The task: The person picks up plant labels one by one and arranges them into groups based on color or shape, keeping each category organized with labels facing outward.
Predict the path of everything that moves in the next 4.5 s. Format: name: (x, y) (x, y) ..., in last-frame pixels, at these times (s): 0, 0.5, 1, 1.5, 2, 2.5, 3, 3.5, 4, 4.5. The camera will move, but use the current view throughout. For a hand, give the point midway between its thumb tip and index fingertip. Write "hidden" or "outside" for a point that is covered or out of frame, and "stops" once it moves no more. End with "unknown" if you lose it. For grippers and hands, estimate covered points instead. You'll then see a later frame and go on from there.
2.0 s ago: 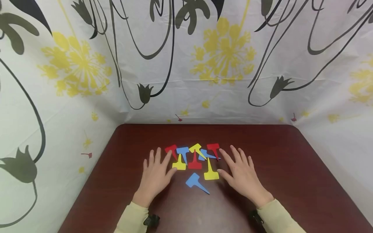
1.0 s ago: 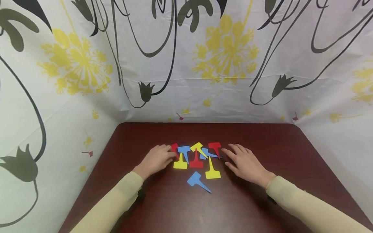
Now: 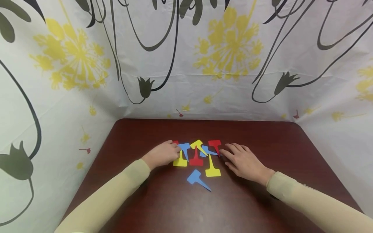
red plant label: (175, 143) (164, 144) (154, 148) (144, 151) (135, 158) (135, 162) stops
left hand: (178, 161) (176, 159) (167, 152) (147, 157) (133, 170) (131, 171) (135, 170) (135, 170) (134, 169) (133, 167)
right hand: (228, 159) (226, 159) (226, 159) (226, 158) (225, 159) (222, 159) (217, 157) (209, 153) (203, 151) (200, 154)

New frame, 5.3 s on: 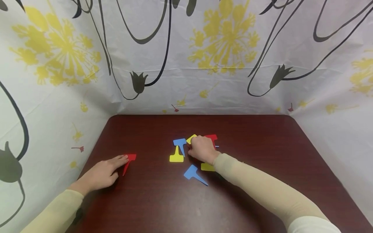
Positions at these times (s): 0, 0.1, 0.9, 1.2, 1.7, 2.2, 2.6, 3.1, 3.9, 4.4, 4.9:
red plant label: hidden hidden hidden hidden (164, 154) (152, 158) (145, 159) (142, 158) stops
right hand: (196, 151) (197, 151) (187, 150) (182, 153) (170, 159) (160, 164) (151, 164) (147, 165) stops

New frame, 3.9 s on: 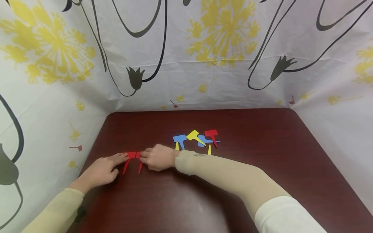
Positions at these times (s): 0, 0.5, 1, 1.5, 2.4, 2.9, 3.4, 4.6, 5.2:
left hand: (126, 163) (127, 163) (127, 162) (132, 163) (136, 163) unknown
right hand: (146, 162) (146, 162) (147, 160) (170, 149) (201, 140) (216, 139) (220, 142) (219, 141) (209, 138)

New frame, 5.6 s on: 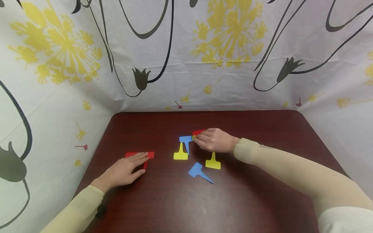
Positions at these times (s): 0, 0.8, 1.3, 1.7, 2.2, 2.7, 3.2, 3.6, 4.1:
red plant label: (199, 133) (174, 145) (166, 150) (162, 154) (161, 155) stops
right hand: (201, 141) (174, 153) (166, 158) (163, 164) (163, 168) (164, 162) (164, 162) (164, 162) (172, 153)

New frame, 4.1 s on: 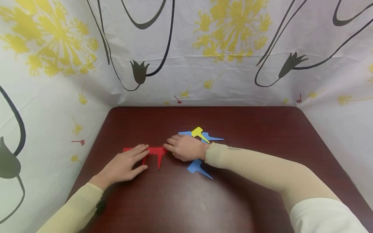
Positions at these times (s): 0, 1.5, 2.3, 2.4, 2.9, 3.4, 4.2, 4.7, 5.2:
yellow plant label: hidden (185, 147) (182, 141) (182, 142) (180, 150) (176, 152) stops
blue plant label: (185, 134) (185, 134) (185, 134) (185, 134) (185, 134) (185, 134) (185, 134) (185, 134) (196, 138)
left hand: (151, 160) (164, 161) (165, 162) (165, 162) (165, 162) (164, 161) (164, 161) (164, 160) (172, 161)
right hand: (171, 149) (194, 147) (190, 148) (189, 149) (188, 157) (182, 157) (181, 151) (180, 151) (186, 153)

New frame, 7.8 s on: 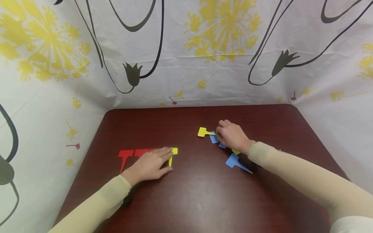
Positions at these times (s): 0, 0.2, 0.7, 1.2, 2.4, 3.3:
yellow plant label: (204, 132) (204, 130) (204, 132) (196, 138) (188, 149) (185, 152)
right hand: (221, 136) (222, 133) (214, 131) (204, 140) (192, 162) (189, 168)

